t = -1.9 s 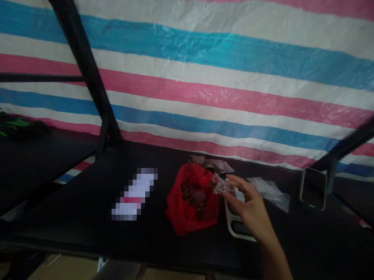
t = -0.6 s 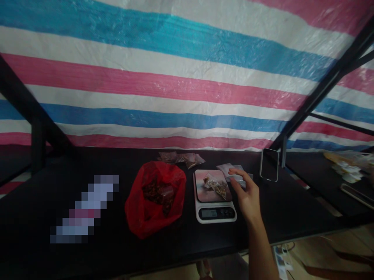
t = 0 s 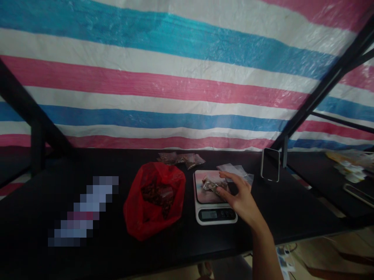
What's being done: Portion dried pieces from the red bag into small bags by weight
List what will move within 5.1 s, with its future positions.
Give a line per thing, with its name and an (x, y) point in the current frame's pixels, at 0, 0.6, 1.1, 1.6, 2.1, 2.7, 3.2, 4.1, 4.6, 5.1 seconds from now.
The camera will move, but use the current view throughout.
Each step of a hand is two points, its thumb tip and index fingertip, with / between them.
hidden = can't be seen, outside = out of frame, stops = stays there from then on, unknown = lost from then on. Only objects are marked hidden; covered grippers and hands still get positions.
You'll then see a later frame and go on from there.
small clear zip bag: (214, 187) (174, 186) (155, 199) (145, 202) (157, 201) (167, 202) (199, 177) (200, 162) stops
right hand: (218, 187)/(219, 175) (179, 194)/(180, 180) (162, 187)/(164, 191) (150, 189)/(156, 193) (156, 187)/(165, 195) (160, 195)/(162, 200) (198, 166)/(202, 166) (226, 167)/(226, 169) unknown

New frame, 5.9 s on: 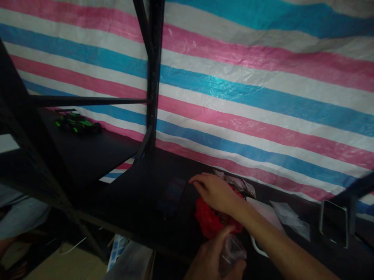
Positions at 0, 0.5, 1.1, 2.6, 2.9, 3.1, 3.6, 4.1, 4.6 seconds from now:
small clear zip bag: (233, 250) (229, 253) (228, 233) (200, 219) (205, 214) (208, 207) (206, 204) (205, 200) (218, 206)
small clear plastic scoop cup: hidden hidden hidden hidden hidden hidden (216, 200) (223, 193) (220, 203)
left hand: (241, 268)/(235, 227) (229, 276)/(223, 232) (231, 243)/(227, 210) (204, 214)/(206, 211) (212, 207)/(210, 207) (219, 201)/(212, 206) unknown
right hand: (198, 182)/(190, 182) (186, 181)/(180, 181) (233, 238)/(229, 239) (228, 209)/(220, 210) (230, 211)/(221, 202) (226, 210)/(215, 200) (223, 207)/(214, 196) (231, 200)/(226, 188) (228, 209)/(218, 199)

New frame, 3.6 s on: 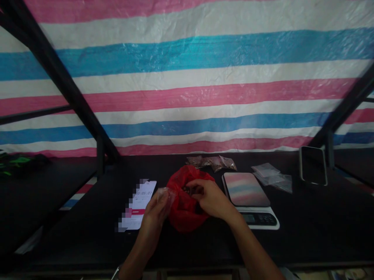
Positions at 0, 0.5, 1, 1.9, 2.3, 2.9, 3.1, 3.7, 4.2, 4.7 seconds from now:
small clear zip bag: (169, 204) (168, 200) (183, 202) (177, 210) (171, 209) (157, 204) (157, 205) (158, 204) (156, 201) (164, 208)
small clear plastic scoop cup: (193, 190) (193, 182) (189, 196) (179, 204) (186, 187) (187, 201) (198, 196) (192, 202) (196, 194) (201, 190)
right hand: (195, 197)/(183, 189) (195, 189)/(188, 178) (192, 202)/(176, 196) (185, 210)/(162, 207) (187, 190)/(181, 183) (191, 210)/(178, 200) (203, 199)/(192, 192) (202, 203)/(185, 195) (195, 198)/(184, 191) (202, 195)/(195, 188)

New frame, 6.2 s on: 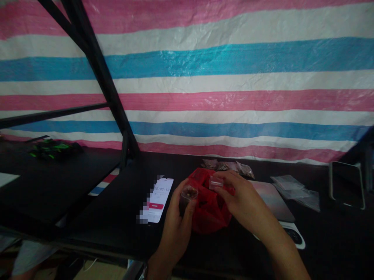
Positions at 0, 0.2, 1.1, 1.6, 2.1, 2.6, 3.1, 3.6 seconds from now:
small clear zip bag: (189, 195) (180, 199) (185, 211) (184, 208) (191, 200) (191, 198) (180, 192) (200, 201)
small clear plastic scoop cup: (216, 183) (212, 199) (211, 197) (209, 192) (207, 190) (201, 190) hidden hidden
left hand: (191, 197)/(187, 182) (181, 199)/(179, 188) (185, 190)/(190, 189) (183, 188)/(189, 186) (196, 204)/(190, 184) (194, 201)/(192, 183) (183, 198)/(168, 179) (204, 203)/(194, 178)
right hand: (217, 186)/(207, 181) (216, 201)/(203, 198) (217, 200)/(204, 191) (209, 197)/(199, 187) (209, 195)/(196, 186) (206, 190)/(190, 184) (207, 193)/(198, 186) (206, 195)/(203, 200)

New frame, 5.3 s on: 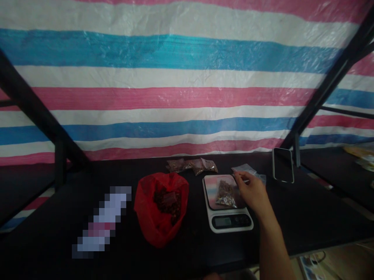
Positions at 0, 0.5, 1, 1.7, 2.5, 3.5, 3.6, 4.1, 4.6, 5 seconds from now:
small clear zip bag: (227, 194) (226, 194) (216, 187) (187, 189) (179, 187) (177, 186) (180, 183) (218, 164) stops
small clear zip bag: hidden hidden hidden hidden hidden hidden hidden hidden (237, 175) (191, 183)
right hand: (235, 174)/(232, 175) (231, 175)/(228, 177) (221, 172)/(223, 176) (190, 173)/(197, 167) (182, 173)/(190, 165) (179, 178)/(185, 169) (189, 171)/(194, 167) (224, 159)/(223, 158) (234, 165)/(235, 163) (188, 193)/(186, 181)

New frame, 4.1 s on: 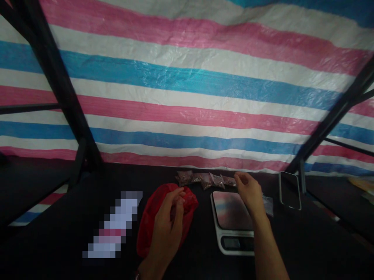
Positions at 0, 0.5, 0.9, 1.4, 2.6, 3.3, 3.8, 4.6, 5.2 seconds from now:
small clear zip bag: hidden (247, 194) (207, 198) (208, 209) (198, 220) (148, 225) (156, 224) (155, 216) (156, 224)
left hand: (180, 198)/(182, 192) (186, 201)/(190, 195) (204, 208)/(202, 190) (203, 218)/(208, 199) (198, 218)/(199, 202) (155, 220)/(159, 215) (162, 208)/(167, 212) (164, 208)/(162, 206) (159, 221)/(156, 212)
right hand: (234, 177)/(233, 176) (244, 184)/(245, 182) (207, 208)/(205, 196) (214, 209)/(210, 194) (205, 216)/(202, 223) (186, 212)/(175, 206) (186, 214)/(170, 208) (190, 211)/(174, 203) (194, 211)/(186, 204)

